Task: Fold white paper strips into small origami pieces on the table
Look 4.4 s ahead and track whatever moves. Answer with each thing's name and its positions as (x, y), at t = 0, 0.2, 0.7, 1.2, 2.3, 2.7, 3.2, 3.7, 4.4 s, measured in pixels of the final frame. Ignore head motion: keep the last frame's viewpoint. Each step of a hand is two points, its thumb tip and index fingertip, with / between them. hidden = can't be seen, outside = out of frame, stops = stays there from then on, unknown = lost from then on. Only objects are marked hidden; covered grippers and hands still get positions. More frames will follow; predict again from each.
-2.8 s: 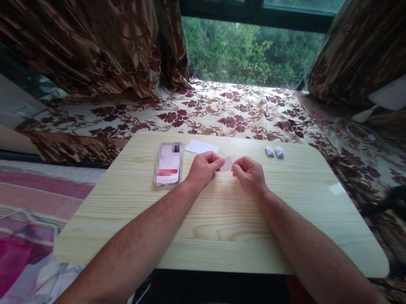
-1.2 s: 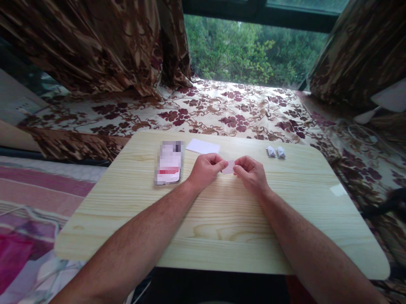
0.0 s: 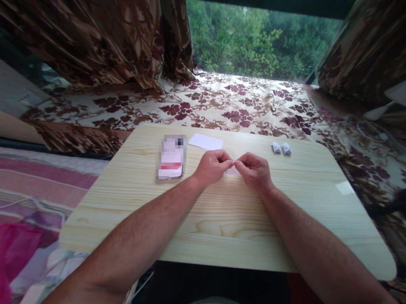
small folded white paper: (233, 170) (233, 169) (235, 166) (234, 170) (232, 169) (233, 167) (234, 164) (232, 162) (236, 162)
left hand: (235, 162)/(231, 165) (235, 161)/(231, 166) (235, 161)/(231, 164) (235, 162)/(231, 166) (232, 162)/(228, 165) (235, 161)/(233, 162) (232, 160)/(235, 154) (231, 159)/(234, 153) (233, 164)/(237, 157)
right hand: (237, 163)/(239, 168) (237, 162)/(239, 168) (240, 159)/(243, 165) (236, 162)/(239, 166) (237, 164)/(239, 169) (238, 162)/(241, 167) (242, 160)/(239, 161) (239, 160)/(237, 158) (241, 155)/(242, 163)

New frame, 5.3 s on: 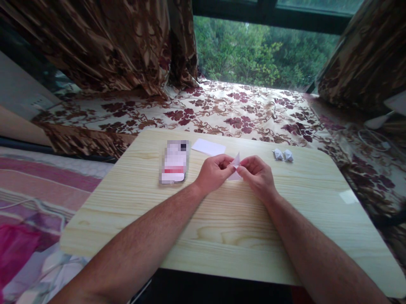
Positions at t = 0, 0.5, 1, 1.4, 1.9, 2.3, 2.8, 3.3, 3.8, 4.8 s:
left hand: (237, 167)/(237, 165) (237, 165)/(236, 164) (238, 166)/(236, 164) (233, 167)/(237, 162) (233, 165)/(233, 165) (237, 167)/(234, 162) (238, 169)/(236, 162) (238, 167)/(235, 164) (238, 167)/(236, 164) (233, 163)/(226, 166)
right hand: (237, 168)/(242, 166) (238, 166)/(243, 159) (243, 165)/(240, 164) (244, 166)/(241, 164) (246, 171)/(242, 169) (239, 168)/(239, 165) (240, 168)/(240, 171) (241, 167)/(241, 170) (242, 165)/(243, 170) (248, 162)/(249, 168)

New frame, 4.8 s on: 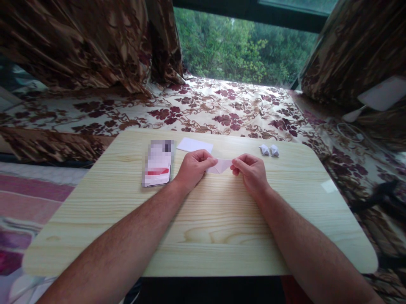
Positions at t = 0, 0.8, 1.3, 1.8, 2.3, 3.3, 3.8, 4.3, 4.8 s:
small folded white paper: (220, 166) (223, 173) (222, 170) (220, 167) (222, 161) (226, 174) (217, 175) (217, 176) (220, 171)
left hand: (218, 162)/(212, 165) (224, 168)/(220, 172) (222, 165)/(217, 169) (220, 162)/(214, 167) (218, 160)/(216, 155) (225, 166)/(219, 163) (221, 160)/(217, 157) (222, 163)/(219, 157) (225, 169)/(223, 154)
right hand: (233, 160)/(234, 166) (226, 167)/(228, 171) (227, 163)/(228, 168) (231, 160)/(230, 167) (233, 158)/(230, 162) (229, 164)/(228, 159) (221, 171)/(224, 165) (221, 169)/(223, 168) (226, 163)/(227, 161)

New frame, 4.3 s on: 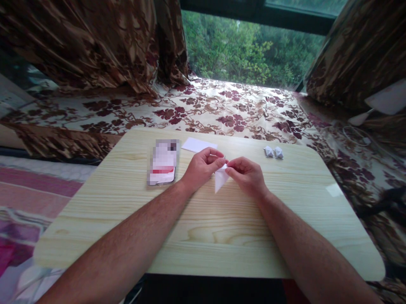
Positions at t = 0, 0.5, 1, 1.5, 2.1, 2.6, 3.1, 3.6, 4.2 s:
small folded white paper: (221, 177) (224, 172) (227, 170) (229, 167) (225, 171) (228, 171) (228, 173) (230, 174) (226, 170)
left hand: (227, 163)/(224, 157) (229, 169)/(228, 154) (228, 168)/(234, 161) (227, 170)/(231, 155) (221, 167)/(226, 165) (229, 169)/(227, 160) (229, 170)/(228, 166) (229, 171)/(230, 168) (227, 167)/(225, 164)
right hand: (226, 169)/(228, 168) (231, 163)/(232, 162) (229, 166)/(229, 164) (235, 163)/(235, 164) (238, 169)/(234, 167) (233, 166)/(233, 162) (231, 167)/(233, 171) (231, 168)/(233, 173) (234, 164)/(235, 169)

